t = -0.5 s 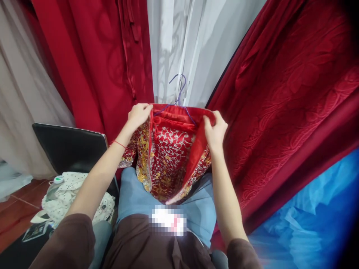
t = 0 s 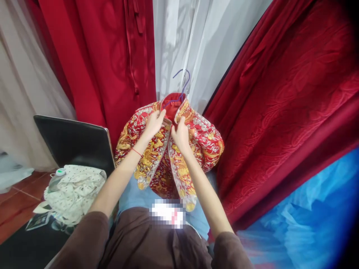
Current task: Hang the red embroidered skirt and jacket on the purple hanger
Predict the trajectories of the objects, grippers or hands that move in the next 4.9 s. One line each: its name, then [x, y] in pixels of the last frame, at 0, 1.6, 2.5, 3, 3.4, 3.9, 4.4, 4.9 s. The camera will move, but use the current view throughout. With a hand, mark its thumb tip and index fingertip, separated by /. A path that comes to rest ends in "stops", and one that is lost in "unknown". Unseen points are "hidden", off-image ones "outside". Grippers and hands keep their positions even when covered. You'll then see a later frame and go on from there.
red and gold embroidered jacket: [169, 146] [171, 142] [171, 137] stops
left hand: [167, 113]/[165, 120] [158, 178]/[156, 178] [163, 181]/[163, 178] [162, 179]/[163, 178] [161, 179]/[162, 177] [162, 179]/[163, 178] stops
right hand: [175, 125]/[176, 121] [172, 172]/[173, 175] [165, 178]/[168, 179] [165, 180]/[169, 184] [168, 178]/[168, 181] [166, 180]/[168, 181] [164, 181]/[167, 184] [164, 181]/[168, 185]

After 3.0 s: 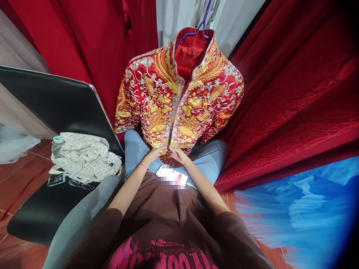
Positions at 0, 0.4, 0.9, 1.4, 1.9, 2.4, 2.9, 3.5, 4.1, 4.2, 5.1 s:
right hand: [170, 148]/[174, 151] [174, 146]/[173, 148] [171, 147]/[173, 149] [170, 149]/[172, 152] [169, 149]/[173, 152] [167, 147]/[167, 148] [171, 153]/[172, 152] [171, 153]/[171, 153] [172, 152]/[173, 153] [172, 151]/[174, 154] [170, 149]/[177, 154]

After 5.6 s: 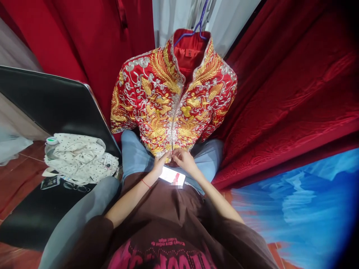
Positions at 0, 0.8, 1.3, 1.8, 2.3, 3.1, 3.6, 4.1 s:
right hand: [170, 157]/[172, 157] [174, 152]/[175, 153] [174, 138]/[173, 140] [178, 124]/[177, 123] [177, 126]/[175, 125] [184, 99]/[178, 85] [200, 67]/[204, 54] [212, 78]/[222, 62]

